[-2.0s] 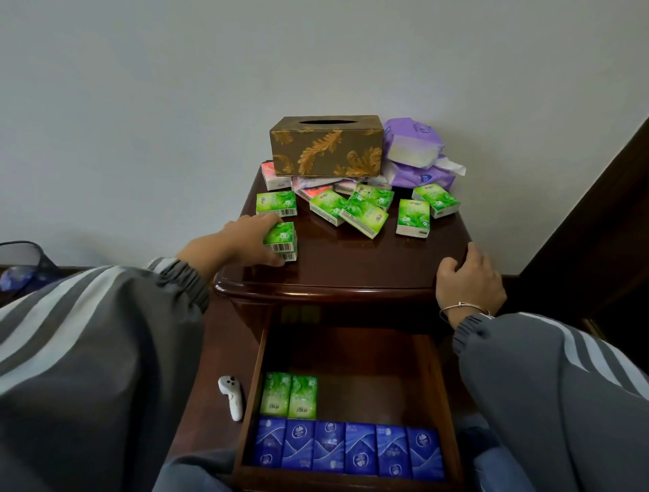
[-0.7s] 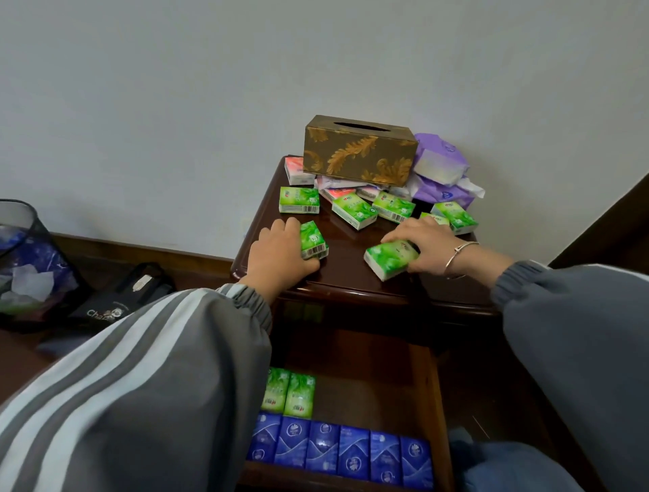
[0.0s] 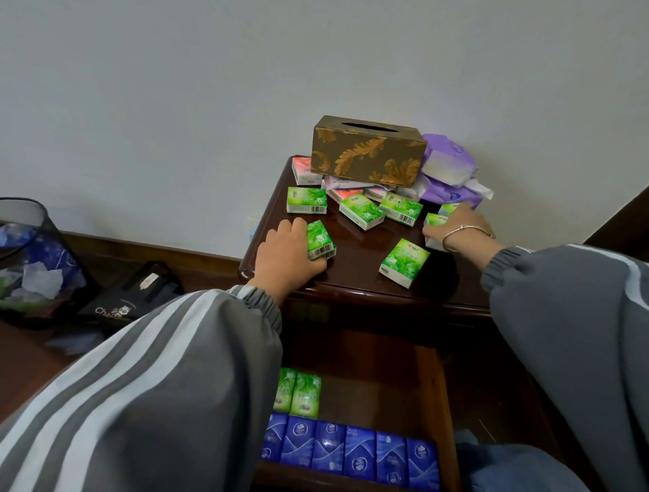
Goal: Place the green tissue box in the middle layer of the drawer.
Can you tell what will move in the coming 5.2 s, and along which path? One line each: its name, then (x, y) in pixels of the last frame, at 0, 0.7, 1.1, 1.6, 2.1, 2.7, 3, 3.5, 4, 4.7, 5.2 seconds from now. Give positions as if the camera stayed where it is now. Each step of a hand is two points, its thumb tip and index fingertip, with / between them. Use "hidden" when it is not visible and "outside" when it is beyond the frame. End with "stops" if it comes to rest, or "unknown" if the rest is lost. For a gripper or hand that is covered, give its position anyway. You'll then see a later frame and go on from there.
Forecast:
pair of green tissue packs: (319, 240) (318, 241) (312, 241) (276, 381) (245, 369) (253, 364) (256, 364) (285, 377) (324, 409) (326, 398) (348, 428)
green tissue pack: (405, 263) (394, 262) (387, 262) (384, 406) (334, 386) (331, 403) hidden hidden hidden hidden hidden
green tissue pack: (435, 228) (402, 240) (408, 260) (411, 406) (347, 382) (346, 400) (333, 400) stops
left hand: (328, 259)/(304, 231) (326, 260)/(303, 230) (323, 257)/(296, 233) (299, 386)/(285, 383) (270, 367)/(250, 369) (275, 362)/(259, 364) (277, 362)/(260, 365) (303, 384)/(283, 376) (343, 436)/(316, 386) (319, 393)/(326, 399) (328, 414)/(318, 395)
right hand: (424, 226)/(461, 213) (377, 252)/(413, 232) (388, 280)/(415, 231) (390, 428)/(410, 368) (328, 399)/(357, 360) (347, 397)/(355, 377) (332, 395)/(345, 377) (330, 367)/(341, 356) (331, 408)/(331, 394) (338, 410)/(346, 387) (349, 426)/(348, 416)

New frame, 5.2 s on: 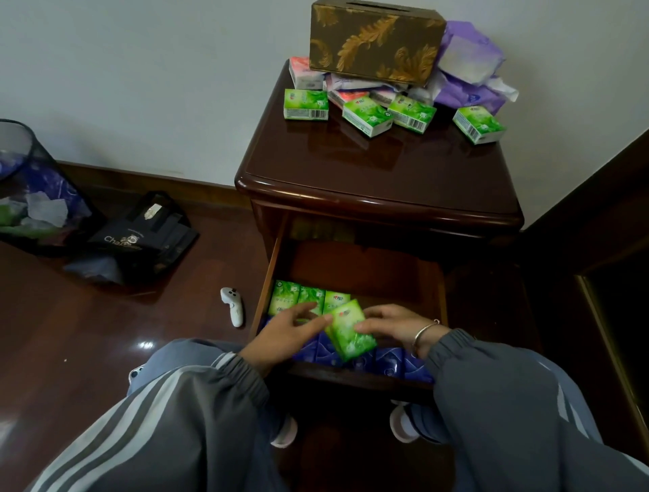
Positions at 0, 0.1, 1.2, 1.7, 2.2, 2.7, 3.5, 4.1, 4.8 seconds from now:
pair of green tissue packs: (350, 330) (369, 305) (363, 312) stops
green tissue pack: (306, 105) (306, 105) (306, 105) (306, 105) (306, 105) (317, 115) (372, 158) (336, 154) (336, 151)
green tissue pack: (367, 116) (367, 116) (367, 116) (367, 116) (367, 116) (367, 116) (376, 137) (329, 135) (330, 132)
left hand: (330, 315)/(321, 302) (289, 296)/(283, 291) (278, 310)/(265, 308) (236, 227)/(228, 209) (316, 125)/(302, 95) (324, 122)/(293, 105) (386, 147)/(368, 113) (337, 149)/(311, 124) (340, 144)/(312, 121)
right hand: (350, 327)/(350, 320) (369, 303)/(373, 302) (378, 303)/(373, 312) (473, 174)/(493, 158) (448, 175)/(467, 155) (451, 179)/(465, 157) (456, 182)/(464, 159) (429, 150)/(433, 126) (477, 111)/(481, 107)

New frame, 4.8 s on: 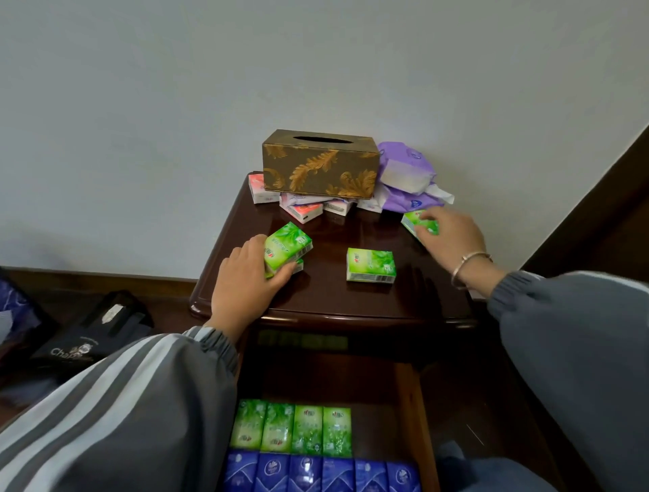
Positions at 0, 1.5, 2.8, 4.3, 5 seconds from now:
green tissue pack: (291, 267) (285, 268) (243, 416) (324, 463) hidden
green tissue pack: (286, 246) (278, 246) (223, 398) (313, 439) (314, 470)
green tissue pack: (371, 265) (359, 260) hidden hidden hidden
green tissue pack: (420, 224) (380, 251) (368, 426) hidden (364, 434)
left hand: (293, 262)/(267, 240) (288, 265)/(257, 247) (232, 404)/(216, 406) (318, 470)/(297, 396) (306, 460)/(305, 432)
right hand: (417, 225)/(420, 219) (371, 274)/(396, 244) (353, 436)/(386, 414) (330, 426)/(322, 430) (311, 466)/(318, 442)

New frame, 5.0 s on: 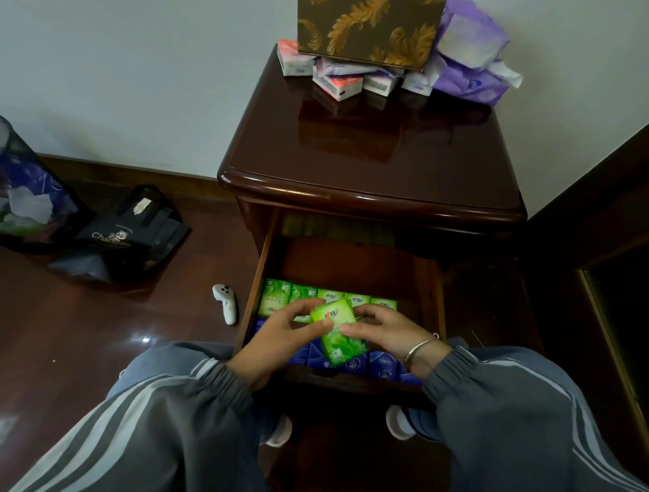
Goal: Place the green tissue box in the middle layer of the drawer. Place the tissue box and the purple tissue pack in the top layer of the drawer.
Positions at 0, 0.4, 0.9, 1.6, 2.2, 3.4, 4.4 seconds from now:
green tissue pack: (339, 331) (411, 312) (405, 314) (404, 312) (408, 324) stops
brown tissue box with gold leaf pattern: (369, 28) (369, 28) (369, 28) (369, 28) (369, 28) (369, 28) outside
left hand: (332, 322)/(331, 303) (267, 307)/(252, 296) (273, 313)/(256, 297) (274, 312)/(255, 298) (274, 314)/(255, 297) (270, 118)/(264, 85) (350, 38)/outside
right hand: (335, 327)/(341, 314) (408, 309)/(432, 306) (412, 317)/(427, 291) (417, 299)/(406, 278) (407, 313)/(404, 309) (428, 156)/(446, 137) (427, 159)/(447, 135)

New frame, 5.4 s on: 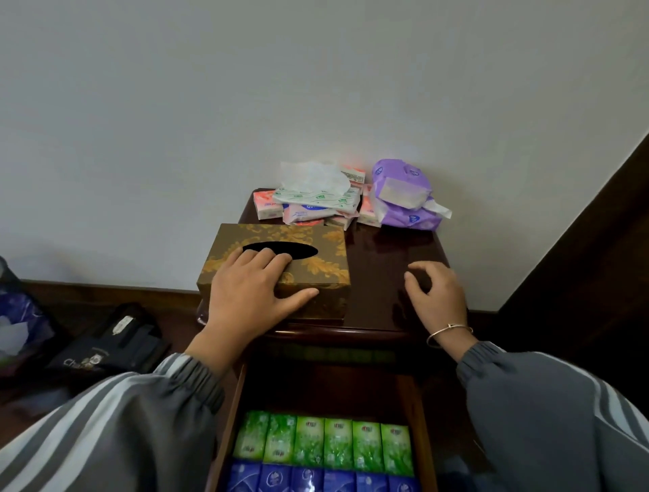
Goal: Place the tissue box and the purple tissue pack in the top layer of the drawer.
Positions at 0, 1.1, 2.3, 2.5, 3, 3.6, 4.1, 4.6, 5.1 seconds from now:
brown tissue box with gold leaf pattern: (277, 268) (278, 269) (294, 433) (289, 428) (282, 439) (285, 439) (284, 440) (284, 421) (308, 418)
purple soft tissue pack: (401, 184) (415, 185) (436, 453) (423, 444) (378, 405) (378, 393) stops
left hand: (314, 285)/(285, 259) (306, 296)/(289, 254) (321, 482)/(311, 425) (314, 469)/(303, 415) (303, 480)/(296, 422) (307, 480)/(299, 424) (307, 481)/(300, 424) (305, 470)/(296, 414) (261, 432)/(234, 410)
right hand: (410, 274)/(411, 268) (439, 223)/(443, 217) outside/(473, 483) (457, 483)/(453, 472) (392, 445)/(394, 440) (395, 418)/(385, 387) (383, 432)/(381, 414) (335, 440)/(339, 439) (351, 421)/(360, 439)

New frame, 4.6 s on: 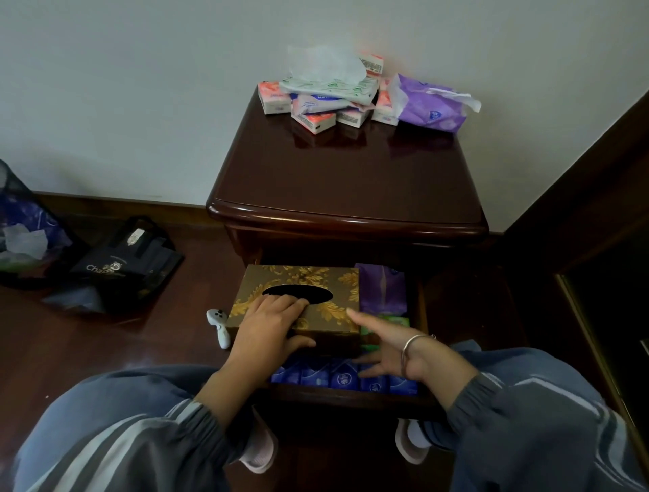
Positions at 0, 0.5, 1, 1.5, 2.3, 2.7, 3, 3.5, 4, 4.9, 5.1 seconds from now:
brown tissue box with gold leaf pattern: (296, 305) (317, 305) (313, 289) (309, 291) (308, 285) stops
left hand: (316, 338)/(308, 296) (276, 309)/(250, 293) (274, 316)/(269, 286) (266, 310)/(265, 274) (264, 304)/(254, 269) (261, 305)/(256, 268) (261, 307)/(257, 273) (261, 309)/(260, 278) (289, 300)/(284, 271) (251, 281)/(222, 254) (258, 261)/(239, 222)
right hand: (345, 313)/(346, 320) (358, 305)/(364, 323) (351, 278)/(356, 298) (344, 277)/(347, 295) (350, 299)/(341, 293) (348, 304)/(340, 296) (346, 311)/(339, 302) (346, 315)/(342, 306) (343, 311)/(353, 280) (402, 294)/(404, 282) (439, 280)/(467, 261)

